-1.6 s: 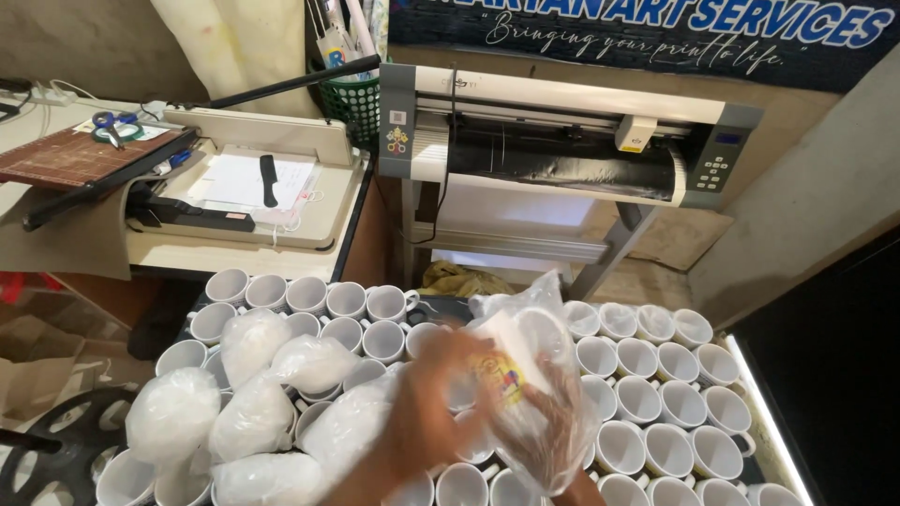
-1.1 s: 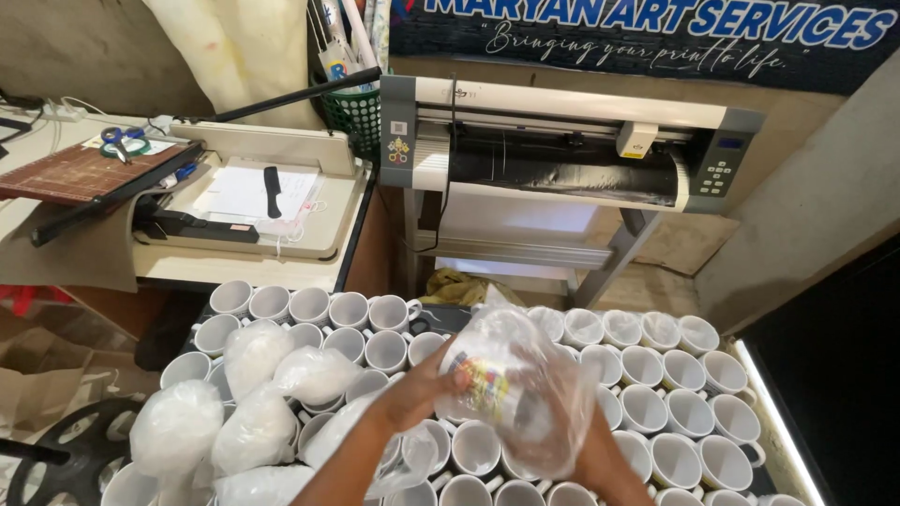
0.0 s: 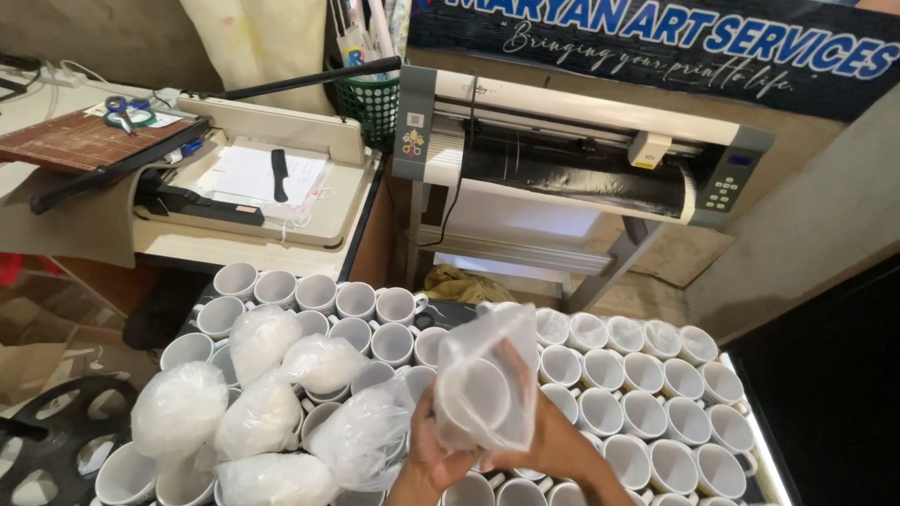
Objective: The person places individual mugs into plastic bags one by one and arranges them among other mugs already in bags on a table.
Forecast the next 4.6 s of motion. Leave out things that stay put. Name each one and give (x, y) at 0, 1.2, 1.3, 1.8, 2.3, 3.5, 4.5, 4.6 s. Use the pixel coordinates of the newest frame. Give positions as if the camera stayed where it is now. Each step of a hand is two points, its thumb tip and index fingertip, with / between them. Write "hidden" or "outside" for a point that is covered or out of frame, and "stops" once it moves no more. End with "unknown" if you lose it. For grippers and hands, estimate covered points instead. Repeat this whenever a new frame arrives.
white mug with yellow print: (474, 401) (486, 395) (485, 393) (462, 346) (447, 331) (448, 293) (461, 330) (463, 330)
clear plastic bag: (485, 379) (488, 384) (482, 381) (466, 337) (448, 323) (448, 294) (461, 325) (462, 325)
left hand: (431, 381)/(473, 375) (449, 374)/(493, 367) (448, 367)/(484, 372) (426, 323)/(460, 319) (417, 309)/(437, 301) (432, 303)/(428, 292) (431, 325)/(448, 307) (432, 325)/(450, 306)
right hand: (482, 462)/(502, 348) (526, 340)/(518, 336) (503, 363)/(509, 358) (497, 359)/(502, 326) (503, 319)/(503, 319) (442, 296)/(463, 272) (497, 311)/(499, 312) (500, 319)/(496, 312)

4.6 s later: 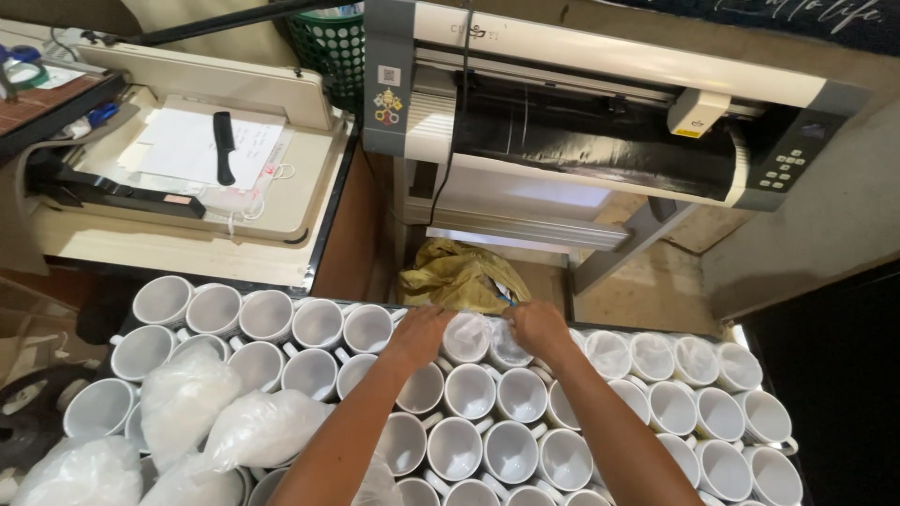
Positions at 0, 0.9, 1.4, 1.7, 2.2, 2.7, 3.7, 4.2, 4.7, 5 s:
clear plastic bag: hidden hidden (351, 488) (343, 488) outside (396, 460) (416, 450) (373, 457) (385, 461) (381, 447)
left hand: (431, 336)/(452, 311) (366, 404)/(362, 391) outside/(333, 501) outside outside/(339, 459) (352, 430)/(364, 397) outside/(366, 496) (317, 450)/(341, 412) (341, 436)/(345, 398) (348, 421)/(353, 389)
right hand: (512, 328)/(507, 319) (430, 444)/(433, 457) outside outside (416, 492)/(406, 491) (450, 470)/(450, 469) outside/(451, 423) (411, 483)/(407, 401) (378, 324)/(401, 284) (357, 341)/(392, 291)

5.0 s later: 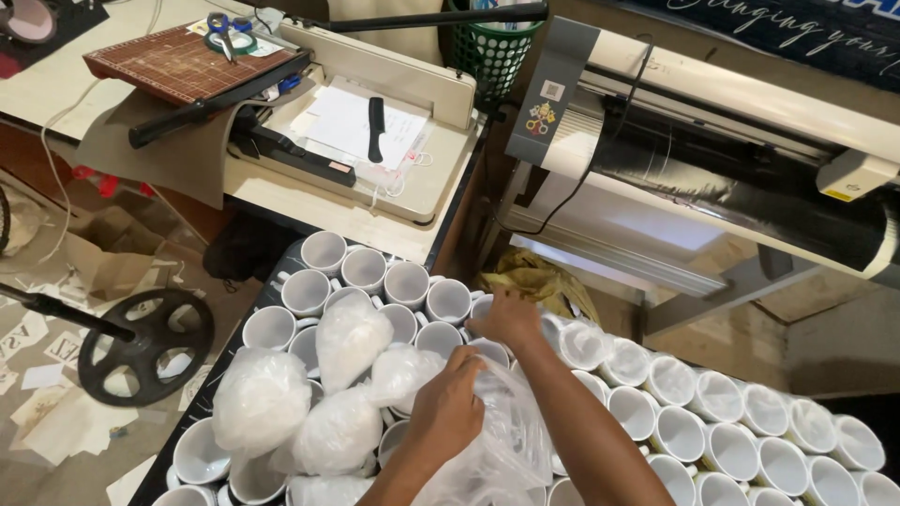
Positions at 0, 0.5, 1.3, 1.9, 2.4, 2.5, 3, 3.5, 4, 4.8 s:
white mug with yellow print: (487, 311) (518, 302) (538, 439) (572, 411) (614, 415) (613, 434) (537, 486) (527, 495) (503, 468) outside
clear plastic bag: (503, 429) (506, 436) (508, 460) (570, 405) (587, 406) (585, 413) (547, 481) (548, 505) (526, 460) (537, 478)
left hand: (474, 398)/(482, 369) (475, 395)/(489, 370) (493, 418)/(524, 373) (525, 486)/(537, 462) (503, 474)/(517, 469) (497, 447)/(512, 433) (508, 413)/(544, 415) (485, 426)/(532, 423) (457, 416)/(513, 415) (495, 431)/(550, 421)
right hand: (465, 327)/(500, 287) (506, 306)/(542, 281) (556, 505)/(549, 463) (538, 467)/(609, 412) (557, 454)/(649, 420) (561, 480)/(643, 431) outside/(592, 480) (588, 428)/(583, 417) (611, 440)/(602, 419) (571, 434)/(575, 429)

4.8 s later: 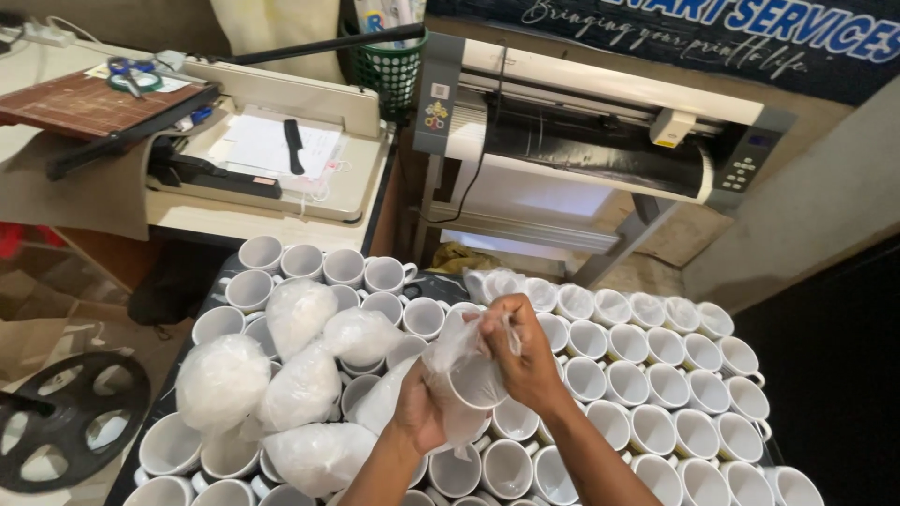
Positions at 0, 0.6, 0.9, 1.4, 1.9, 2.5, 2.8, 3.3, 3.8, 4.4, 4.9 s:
white mug with yellow print: (465, 388) (462, 358) (465, 369) (461, 366) (454, 357) (447, 344) (455, 349) (475, 354) (503, 328) (499, 329) (486, 342)
clear plastic bag: (468, 368) (470, 344) (466, 358) (460, 357) (466, 350) (463, 340) (471, 344) (504, 349) (532, 348) (527, 351) (514, 353)
left hand: (432, 345)/(473, 329) (432, 330)/(468, 321) (429, 336)/(469, 329) (425, 332)/(467, 330) (411, 333)/(462, 329) (405, 321)/(448, 313) (417, 324)/(453, 321) (445, 297)/(464, 297) (488, 335)/(475, 287) (463, 317)/(474, 286) (457, 322)/(484, 316)
right hand: (484, 324)/(488, 322) (479, 353)/(480, 289) (497, 322)/(497, 322) (477, 365)/(459, 311) (538, 312)/(530, 306) (508, 346)/(499, 343) (503, 359)/(504, 357) (488, 362)/(478, 347) (508, 346)/(531, 338) (506, 363)/(511, 358) (524, 374)/(509, 357)

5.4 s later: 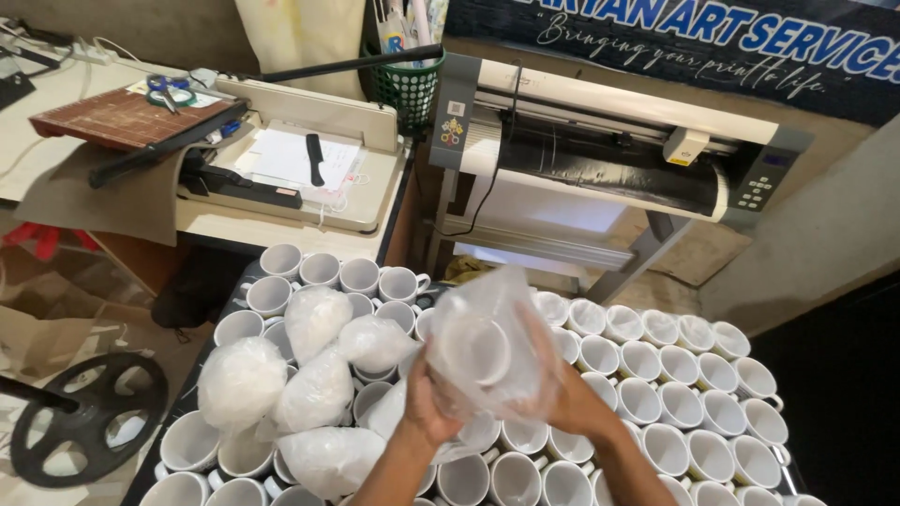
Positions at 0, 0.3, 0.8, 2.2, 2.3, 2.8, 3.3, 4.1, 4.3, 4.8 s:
white mug with yellow print: (471, 357) (481, 382) (482, 373) (472, 335) (481, 314) (456, 264) (449, 293) (474, 300) (474, 300) (466, 301)
clear plastic bag: (489, 344) (484, 366) (479, 367) (472, 330) (481, 309) (455, 262) (449, 291) (474, 298) (474, 298) (459, 299)
left hand: (427, 338)/(468, 328) (446, 351)/(486, 341) (443, 347)/(487, 349) (458, 333)/(450, 311) (464, 310)/(452, 286) (455, 269)/(445, 256) (440, 291)/(447, 273) (448, 295)/(464, 279) (449, 295)/(464, 279) (496, 288)/(495, 291)
right hand: (509, 392)/(530, 301) (494, 338)/(487, 330) (471, 399)/(480, 364) (493, 333)/(497, 321) (499, 305)/(499, 298) (451, 273)/(472, 247) (443, 304)/(459, 280) (510, 305)/(502, 299) (509, 321)/(504, 322) (517, 294)/(518, 286)

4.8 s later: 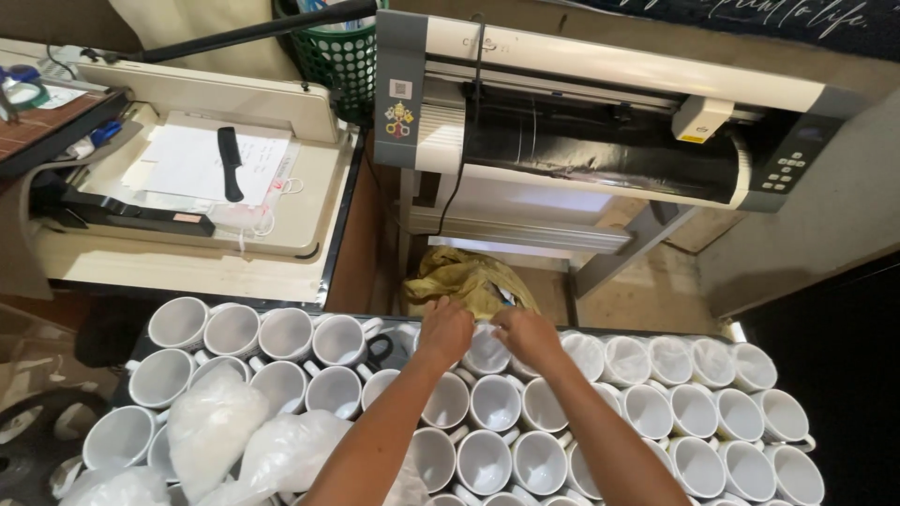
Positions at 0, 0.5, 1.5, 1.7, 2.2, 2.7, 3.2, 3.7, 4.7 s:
clear plastic bag: hidden hidden hidden hidden outside outside outside (428, 498) outside
left hand: (468, 327)/(468, 329) (472, 334)/(473, 322) (426, 384)/(425, 382) (401, 495)/(394, 486) outside outside outside (370, 465)/(389, 457) outside/(379, 499)
right hand: (494, 335)/(495, 324) (490, 340)/(495, 323) (463, 379)/(474, 378) outside outside outside (513, 501)/(504, 495) outside/(464, 500) (494, 481)/(486, 480)

